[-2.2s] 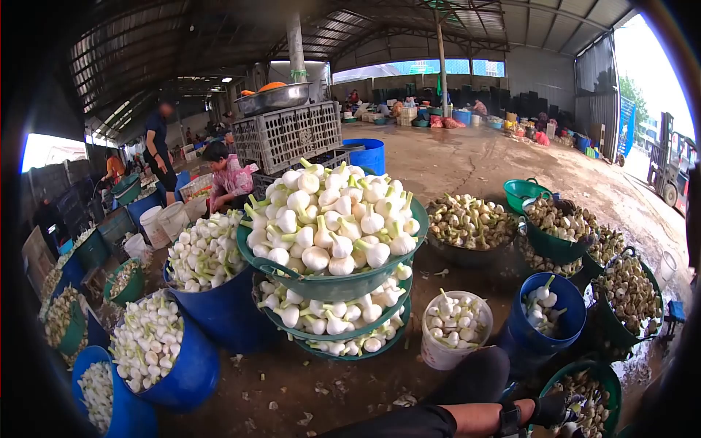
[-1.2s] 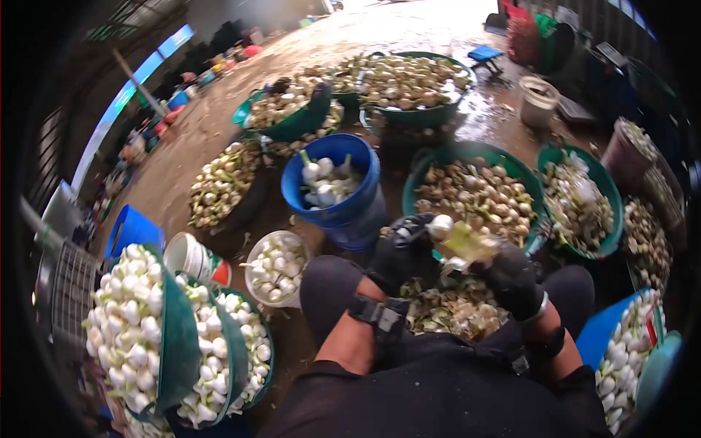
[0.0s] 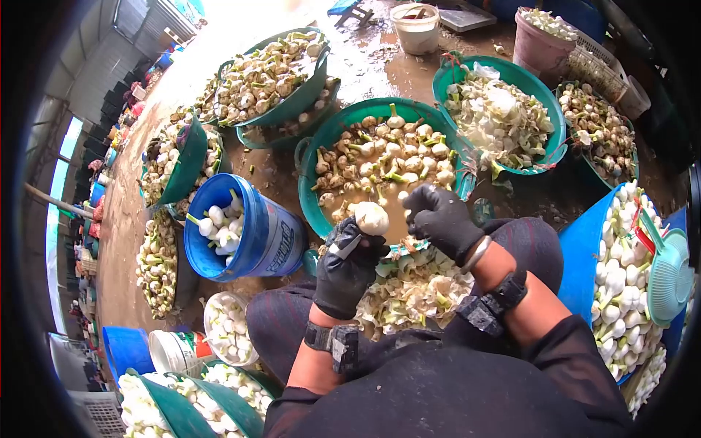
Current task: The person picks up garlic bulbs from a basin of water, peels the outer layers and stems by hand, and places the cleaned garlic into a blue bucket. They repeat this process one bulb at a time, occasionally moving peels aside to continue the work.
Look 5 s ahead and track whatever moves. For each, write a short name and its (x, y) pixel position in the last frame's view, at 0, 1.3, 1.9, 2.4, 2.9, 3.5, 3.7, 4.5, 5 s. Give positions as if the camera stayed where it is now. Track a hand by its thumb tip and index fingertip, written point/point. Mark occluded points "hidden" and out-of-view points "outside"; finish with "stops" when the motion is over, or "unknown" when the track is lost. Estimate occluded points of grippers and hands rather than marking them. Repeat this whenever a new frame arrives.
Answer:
garlic bulb: (370, 218) (187, 301) hidden hidden hidden hidden hidden hidden hidden
garlic bulb: hidden hidden (412, 210) (413, 200) (391, 219) (382, 224) (383, 221) (393, 233) (365, 227)
left hand: (380, 248)/(370, 237) (191, 291)/(190, 290) (419, 213)/(406, 200) (414, 209)/(416, 193) (353, 218)/(363, 211) (361, 231)/(367, 223) (362, 226)/(367, 221) (366, 234)/(366, 217) (347, 233)/(351, 227)
right hand: (409, 214)/(405, 211) (418, 185)/(415, 185) (452, 167)/(449, 164) (421, 204)/(420, 181) (392, 222)/(387, 206) (382, 230)/(376, 208) (386, 220)/(378, 207) (396, 206)/(375, 217) (395, 213)/(385, 208)

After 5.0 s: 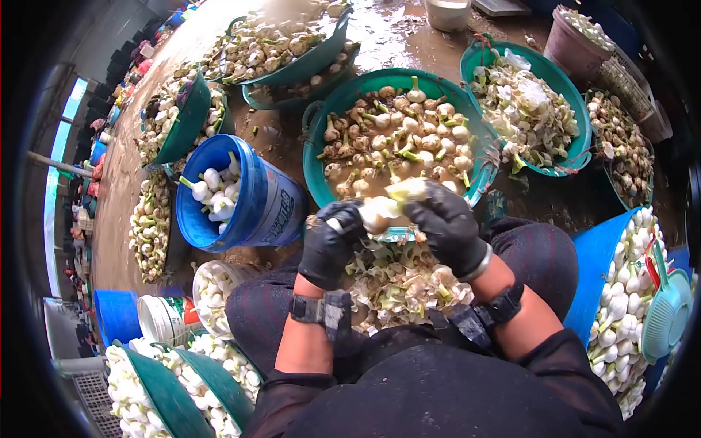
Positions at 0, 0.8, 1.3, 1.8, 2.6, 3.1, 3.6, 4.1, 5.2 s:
garlic bulb: (378, 214) (398, 192) (401, 197) (248, 167) hidden hidden hidden hidden hidden
garlic bulb: hidden hidden hidden (370, 203) (370, 203) (416, 202) (415, 204) (419, 227) (383, 210)
left hand: (356, 217)/(361, 210) (386, 219)/(384, 201) (390, 222)/(390, 199) (252, 200)/(261, 186) (403, 188)/(404, 183) (400, 210)/(408, 198) (400, 218)/(408, 208) (406, 216)/(407, 208) (369, 220)/(374, 204)
right hand: (416, 203)/(406, 195) (410, 207)/(414, 195) (427, 190)/(425, 191) (421, 266)/(421, 264) (437, 222)/(437, 207) (414, 217)/(415, 189) (423, 198)/(419, 182) (427, 200)/(403, 205) (402, 259)/(413, 249)

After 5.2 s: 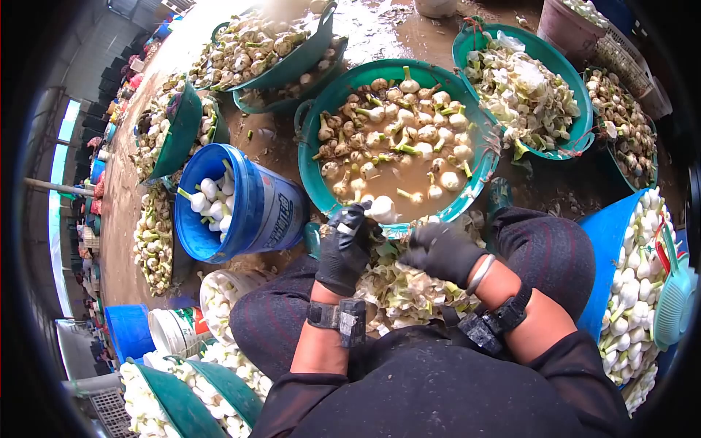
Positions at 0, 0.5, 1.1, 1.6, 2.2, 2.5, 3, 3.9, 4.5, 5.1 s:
garlic bulb: (381, 209) (185, 295) hidden hidden hidden hidden hidden hidden hidden hidden
garlic bulb: (416, 198) (416, 198) (416, 198) (423, 191) (413, 207) (422, 204) (416, 210) (420, 238) (417, 230) (402, 213)
left hand: (367, 222)/(370, 205) (186, 287)/(185, 283) (389, 240)/(389, 232) (414, 199)/(415, 198) (390, 206)/(396, 198) (394, 204)/(400, 193) (389, 201)/(405, 197) (400, 224)/(403, 207) (402, 236)/(412, 227) (375, 212)/(383, 201)
right hand: (403, 260)/(415, 249) (406, 229)/(409, 228) (479, 165)/(477, 163) (475, 173)/(470, 166) (406, 229)/(406, 194) (421, 221)/(417, 188) (423, 200)/(416, 200) (425, 212)/(399, 225) (421, 202)/(397, 217) (420, 234)/(422, 197)

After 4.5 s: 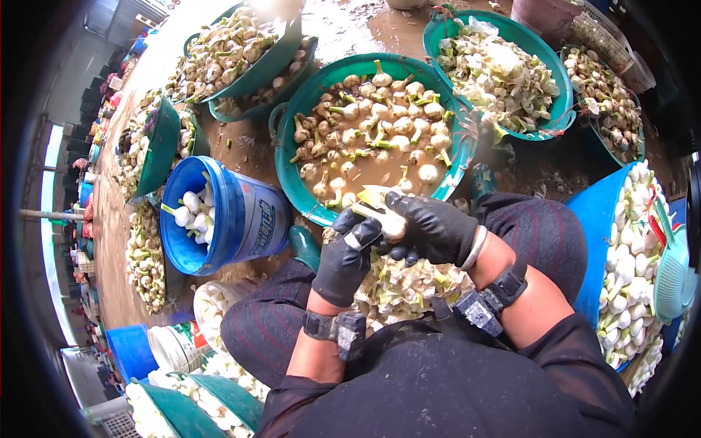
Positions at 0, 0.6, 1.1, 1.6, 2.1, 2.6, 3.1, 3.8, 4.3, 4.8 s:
garlic bulb: (391, 226) (377, 209) (427, 218) (433, 207) (424, 206) (429, 196) (428, 199) (422, 254) (407, 235) (423, 216)
garlic bulb: (405, 184) (405, 184) (405, 184) (412, 189) (402, 205) (397, 201) (394, 205) (392, 244) (367, 212) (381, 215)
left hand: (377, 233)/(386, 223) (349, 210)/(356, 198) (382, 201)/(396, 203) (418, 186)/(409, 183) (381, 196)/(390, 197) (375, 220)/(377, 205) (374, 211)/(382, 206) (379, 216)/(380, 197) (341, 212)/(350, 203) (361, 216)/(361, 202)
right hand: (392, 197)/(371, 213) (396, 229)/(395, 190) (415, 233)/(409, 204) (426, 212)/(418, 203) (399, 222)/(400, 186) (398, 210)/(394, 189) (393, 217)/(393, 191) (396, 221)/(386, 238) (395, 237)/(392, 233) (396, 226)/(394, 206)

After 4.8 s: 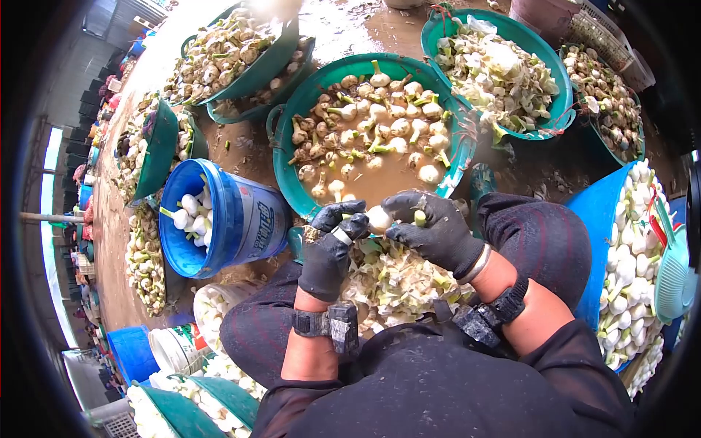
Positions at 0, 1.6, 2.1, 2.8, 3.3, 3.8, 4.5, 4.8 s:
garlic bulb: (421, 219) (402, 248) (196, 331) hidden hidden hidden hidden hidden
garlic bulb: (379, 218) (375, 247) (180, 329) hidden hidden hidden hidden hidden
garlic bulb: hidden hidden hidden hidden (333, 187) (337, 180) (349, 231) (357, 225)
left hand: (358, 219)/(358, 205) (346, 250)/(347, 227) (332, 254)/(340, 231) (361, 261)/(359, 250) (355, 205)/(348, 192) (339, 200)/(344, 189) (319, 235)/(325, 220) (330, 226)/(338, 216)
right hand: (393, 230)/(392, 209) (377, 225)/(370, 218) (163, 301)/(174, 314) (295, 196)/(297, 196) (413, 159)/(408, 155) (422, 226)/(411, 207) (349, 259)/(336, 215) (359, 231)/(347, 204)

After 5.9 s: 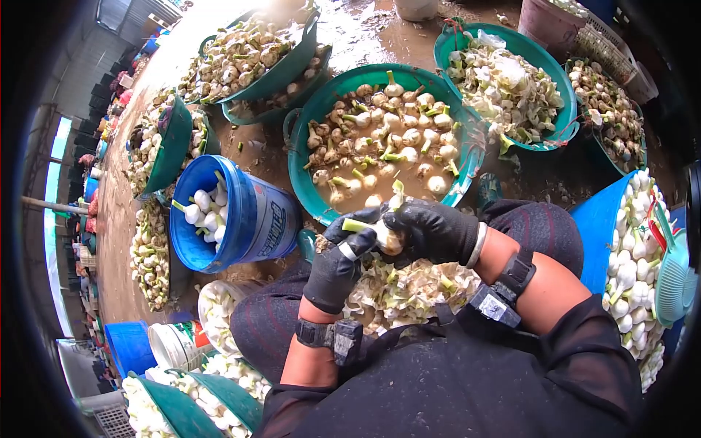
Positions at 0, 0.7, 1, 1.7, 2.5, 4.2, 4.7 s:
garlic bulb: (387, 235) (387, 234) (383, 226) (277, 193) hidden hidden hidden
garlic bulb: hidden hidden hidden hidden (375, 203) (399, 227) (373, 202)
left hand: (371, 235)/(372, 213) (373, 233)/(372, 220) (368, 234)/(366, 222) (261, 215)/(260, 208) (375, 197)/(373, 190) (377, 229)/(379, 204) (344, 203)/(351, 190)
right hand: (391, 242)/(379, 232) (395, 241)/(392, 225) (400, 240)/(403, 234) (404, 206)/(422, 211) (424, 190)/(428, 183) (403, 215)/(391, 219) (412, 281)/(418, 267)

